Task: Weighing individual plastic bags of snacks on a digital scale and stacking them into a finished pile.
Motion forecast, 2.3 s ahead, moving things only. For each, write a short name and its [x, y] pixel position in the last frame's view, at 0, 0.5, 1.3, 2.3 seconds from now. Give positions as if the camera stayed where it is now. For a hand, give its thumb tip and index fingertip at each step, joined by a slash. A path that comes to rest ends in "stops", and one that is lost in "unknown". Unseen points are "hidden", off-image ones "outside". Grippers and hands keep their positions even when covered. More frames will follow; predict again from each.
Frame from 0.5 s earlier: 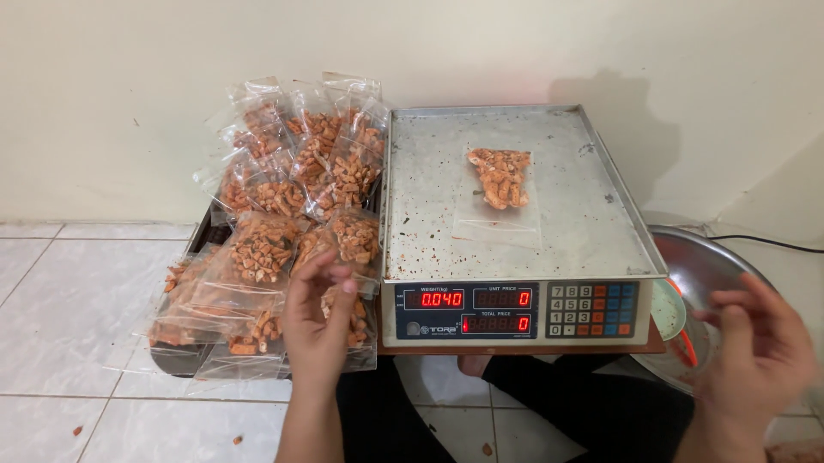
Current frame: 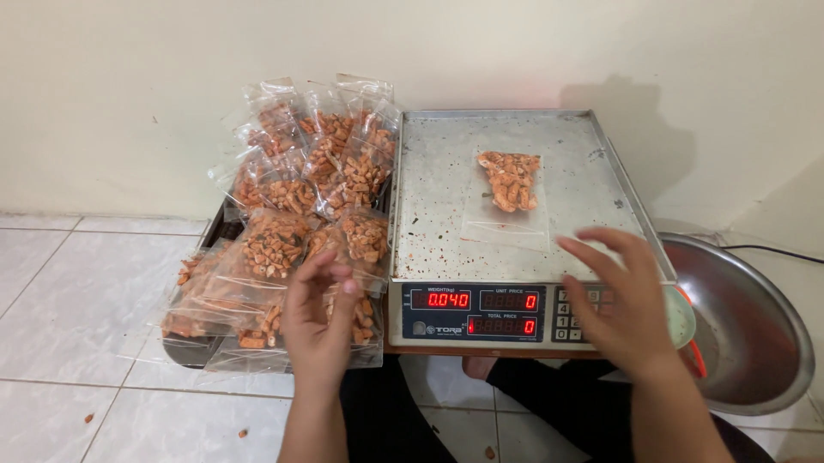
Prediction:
clear plastic bag of orange snacks: [509, 188] [504, 160] [323, 252] hidden
left hand: [351, 283]/[334, 255] [244, 266]/[211, 239] [341, 175]/[333, 149] [336, 185]/[334, 165]
right hand: [567, 274]/[561, 243] [549, 180]/[536, 163] [317, 308]/[314, 269] [494, 273]/[490, 242]

